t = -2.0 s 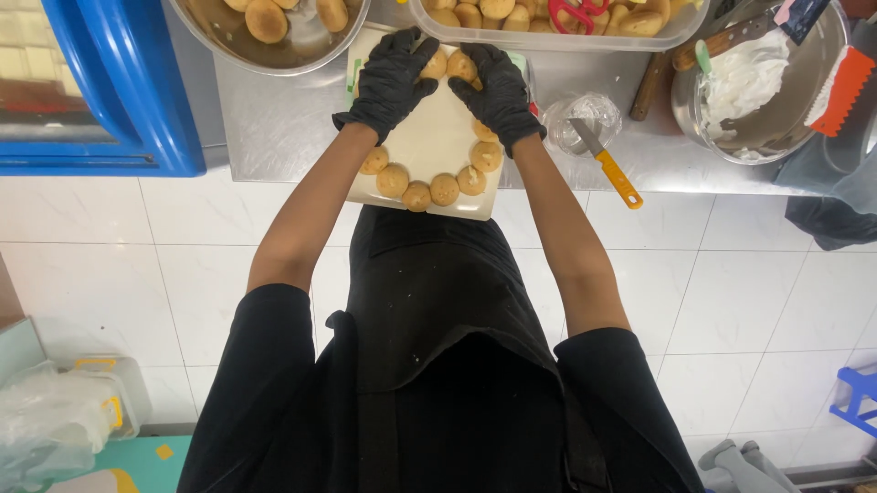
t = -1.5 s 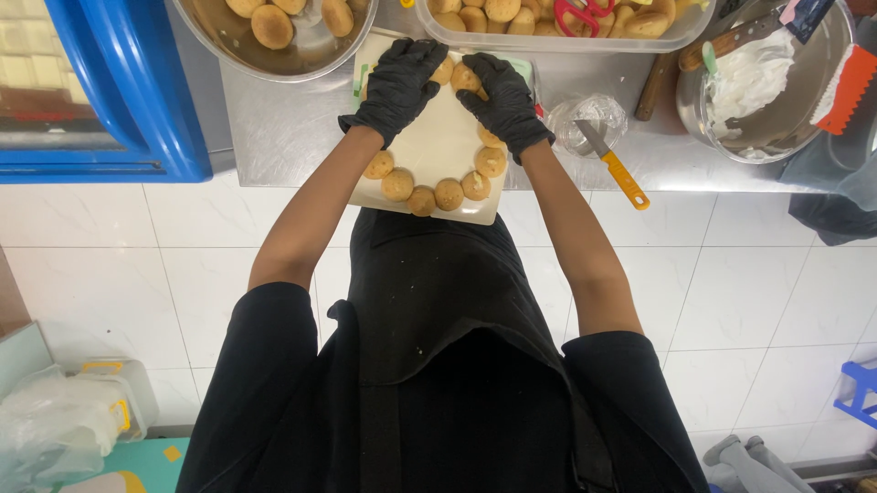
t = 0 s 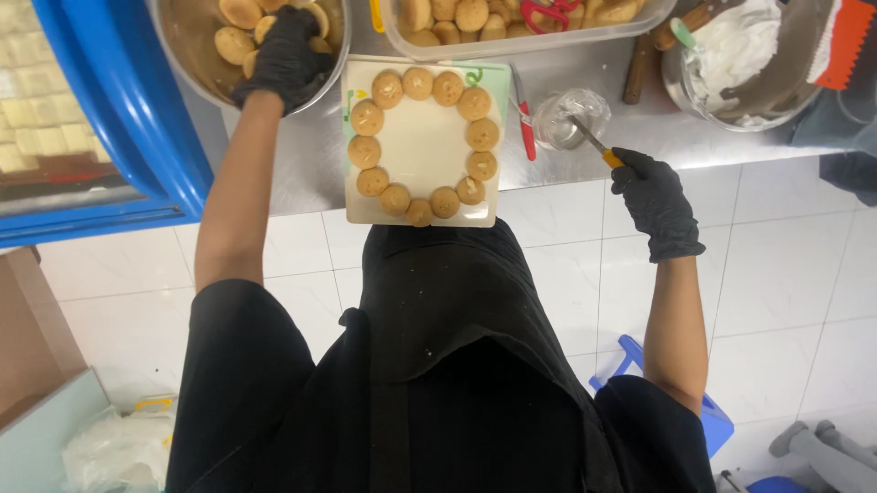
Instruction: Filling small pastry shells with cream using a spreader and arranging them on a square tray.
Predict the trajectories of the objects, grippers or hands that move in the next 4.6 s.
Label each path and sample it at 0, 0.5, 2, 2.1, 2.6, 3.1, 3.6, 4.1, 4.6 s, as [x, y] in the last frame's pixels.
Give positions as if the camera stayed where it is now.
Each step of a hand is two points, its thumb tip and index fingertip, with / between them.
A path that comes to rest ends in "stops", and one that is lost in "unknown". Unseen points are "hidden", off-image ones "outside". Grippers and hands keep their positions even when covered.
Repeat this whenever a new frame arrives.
yellow-handled spreader: [603, 151] [620, 189] [623, 196] [618, 196] [608, 194] [609, 196] [621, 193] [628, 190] [638, 196]
round golden pastry shell: [318, 47] [468, 121] [444, 136] [419, 127] [407, 111] [415, 115] stops
round golden pastry shell: [266, 29] [266, 29] [266, 29] [266, 29] [266, 29] [276, 32] [536, 131] [582, 133] [515, 119]
left hand: [324, 53]/[317, 25] [454, 104]/[483, 103] [454, 152]/[442, 113] [429, 143]/[416, 102] [415, 116]/[393, 75] [280, 39]/[265, 4] [531, 144]/[537, 108] [576, 148]/[586, 113] [523, 142]/[510, 101]
right hand: [619, 169]/[617, 151] [635, 222]/[625, 202] [640, 221]/[627, 210] [635, 220]/[623, 208] [623, 215]/[614, 206] [626, 221]/[617, 210] [639, 230]/[631, 215] [628, 233]/[648, 206] [649, 230]/[638, 214]

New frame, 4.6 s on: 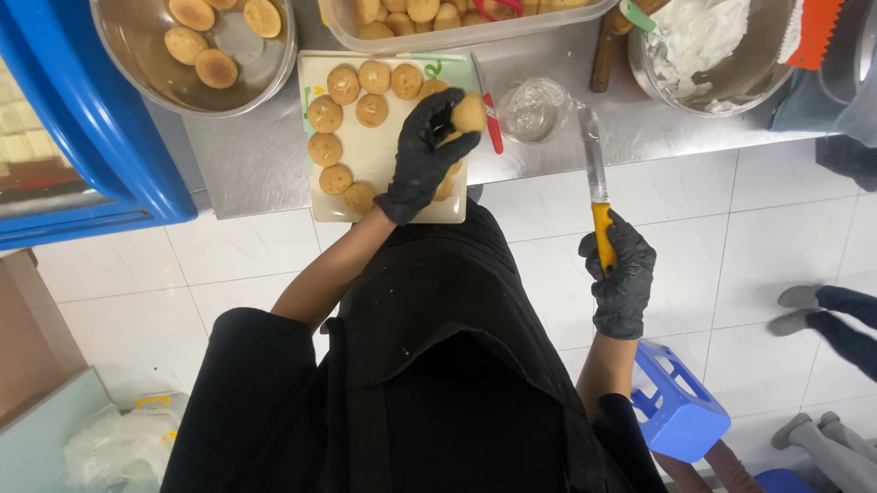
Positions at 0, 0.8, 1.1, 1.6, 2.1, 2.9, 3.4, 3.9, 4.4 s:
yellow-handled spreader: [598, 192] [602, 189] [600, 195] [590, 200] [527, 197] [552, 184] [551, 187] [566, 196] [523, 198]
round golden pastry shell: [467, 114] [335, 145] stops
round golden pastry shell: [215, 68] [215, 68] [233, 69] [276, 69] [476, 126] [438, 190] [383, 167] [354, 172] [354, 172]
round golden pastry shell: [185, 45] [185, 45] [185, 45] [185, 45] [185, 45] [185, 45] [196, 46] [209, 47] [226, 48]
left hand: [473, 139]/[456, 96] [360, 148]/[347, 115] [231, 65]/[227, 61] [259, 85]/[279, 38] [445, 131]/[480, 126] [448, 216]/[451, 182] [376, 179]/[384, 154] [242, 50]/[217, 34] [247, 63]/[237, 30]
right hand: [610, 227]/[600, 210] [620, 222]/[601, 207] [615, 227]/[603, 212] [613, 231]/[597, 216] [565, 231]/[550, 221] [584, 220]/[578, 211] [576, 224]/[567, 219] [582, 238]/[565, 223] [550, 239]/[546, 222]

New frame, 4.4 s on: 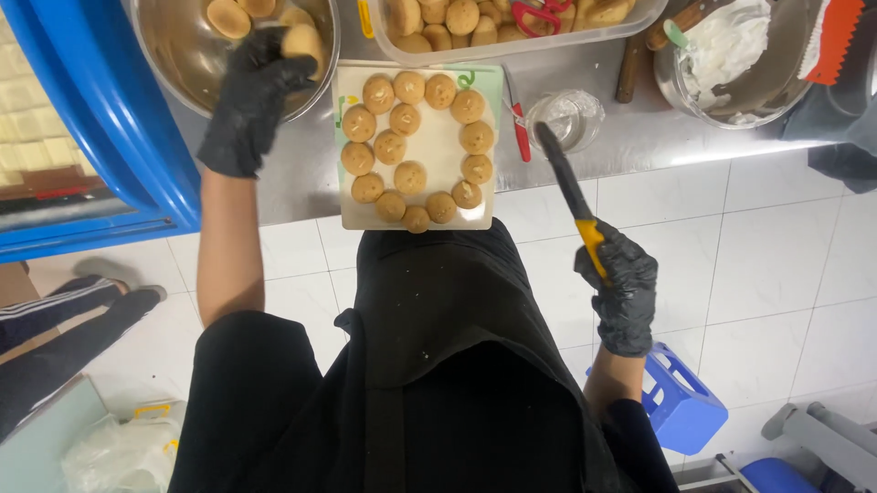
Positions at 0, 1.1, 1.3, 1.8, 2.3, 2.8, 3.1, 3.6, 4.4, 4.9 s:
yellow-handled spreader: [577, 205] [605, 191] [607, 187] [603, 189] [604, 200] [595, 181] [578, 150] [600, 184] [608, 188] [597, 178]
round golden pastry shell: [302, 49] [464, 164] [443, 133] [446, 127] stops
round golden pastry shell: [296, 18] [296, 18] [296, 18] [296, 18] [302, 28] [296, 19] [442, 113] [526, 130] [581, 145] [453, 157]
left hand: [311, 65]/[301, 32] [458, 185]/[469, 141] [449, 156]/[442, 113] [436, 143]/[449, 110] [303, 34]/[283, 7] [287, 27]/outside [431, 123]/[438, 84] [514, 130]/[522, 117] [575, 166]/[578, 126] [451, 174]/[456, 143]
right hand: [606, 246]/[598, 229] [604, 243]/[623, 224] [618, 243]/[634, 217] [611, 244]/[625, 217] [613, 255]/[623, 230] [618, 223]/[625, 199] [589, 158]/[586, 158] [628, 207]/[612, 195] [607, 227]/[622, 206] [607, 221]/[612, 200]

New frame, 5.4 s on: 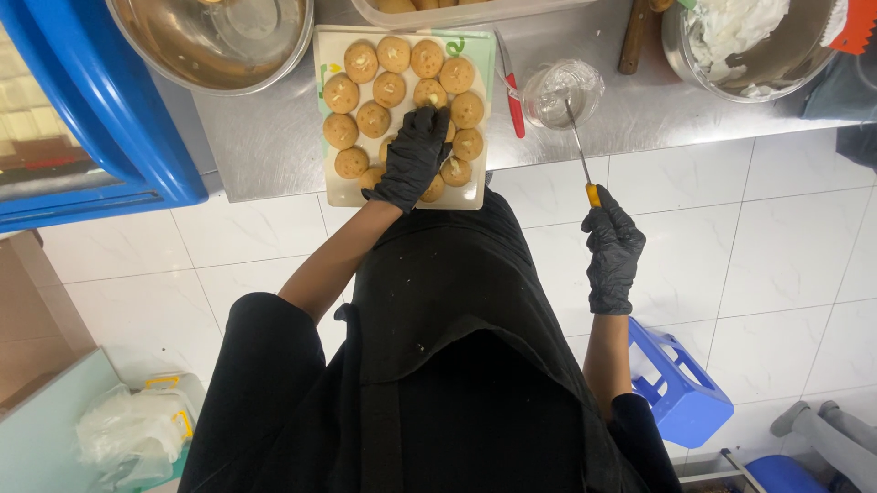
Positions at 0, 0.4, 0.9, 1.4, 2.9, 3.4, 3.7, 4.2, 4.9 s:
yellow-handled spreader: [584, 164] [585, 163] [597, 172] [584, 166] [610, 177] [602, 181] [580, 149] [554, 146] [570, 150]
round golden pastry shell: outside outside outside hidden [580, 114] [602, 125] [478, 136] [408, 159] [413, 149]
left hand: [446, 145]/[443, 110] [413, 167]/[411, 144] [384, 113]/[365, 81] [245, 0]/outside [574, 107]/[581, 109] [596, 162]/[604, 89] [484, 155]/[489, 109] [399, 175]/[407, 149] outside
right hand: [594, 211]/[599, 190] [595, 208]/[601, 187] [606, 212]/[608, 193] [600, 203]/[607, 185] [603, 224]/[620, 204] [612, 212]/[610, 197] [591, 173]/[594, 162] [565, 163]/[569, 155] [593, 171]/[591, 161]

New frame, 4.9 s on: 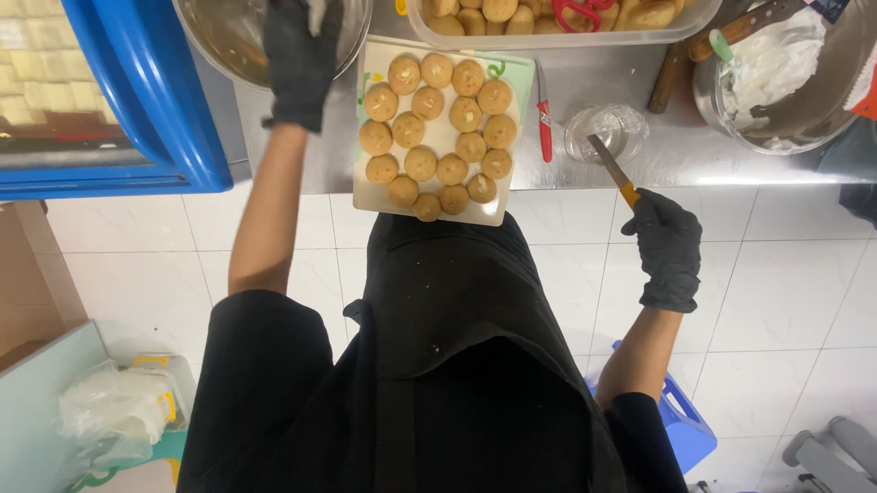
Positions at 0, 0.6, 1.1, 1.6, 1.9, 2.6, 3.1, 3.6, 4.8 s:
yellow-handled spreader: [621, 179] [614, 164] [657, 201] [657, 200] [664, 196] [635, 156] [641, 162] stops
round golden pastry shell: hidden outside [582, 134] [650, 142] [658, 142] [462, 144] [450, 135] stops
left hand: [339, 2]/outside outside [561, 123]/[576, 121] [626, 130]/[634, 129] [630, 136]/[638, 128] [447, 157]/[461, 126] [435, 142]/[449, 127] [434, 123]/[435, 93] [453, 217]/[437, 174]
right hand: [641, 201]/[638, 191] [626, 181]/[624, 173] [675, 244]/[676, 223] [653, 250]/[677, 226] [656, 240]/[680, 220] [645, 174]/[651, 161] [612, 179]/[628, 154] [464, 130]/[469, 80] [496, 199]/[514, 176]

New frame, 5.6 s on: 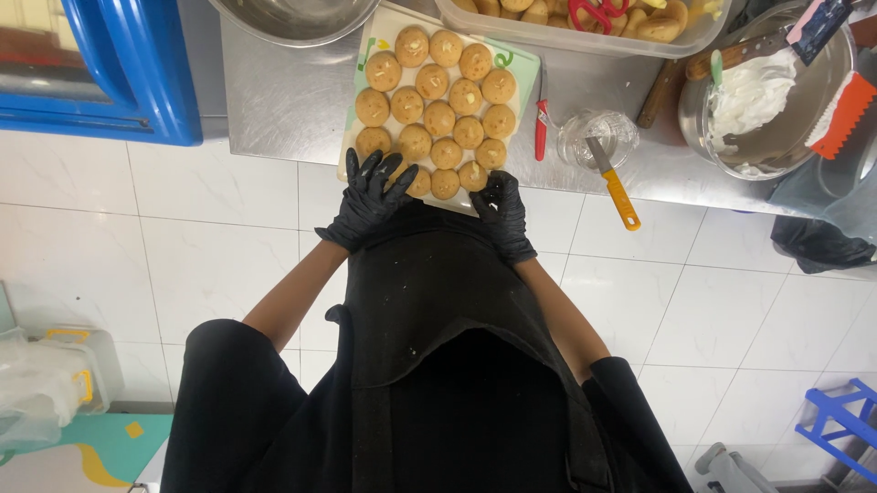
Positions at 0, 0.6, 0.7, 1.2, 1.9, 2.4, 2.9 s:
square white tray: [434, 114] [434, 114] [434, 114] [434, 114] [454, 150] [406, 115] [291, 209]
left hand: [414, 201]/[415, 172] [382, 178]/[373, 139] [386, 176]/[378, 138] [346, 153]/[331, 126] [376, 207]/[385, 190] [355, 235]/[353, 194] [305, 315]/[297, 273]
right hand: [471, 192]/[489, 176] [512, 182]/[525, 165] [512, 172]/[520, 153] [524, 186]/[530, 176] [511, 236]/[507, 200] [507, 192]/[494, 161] [385, 41]/[368, 33]

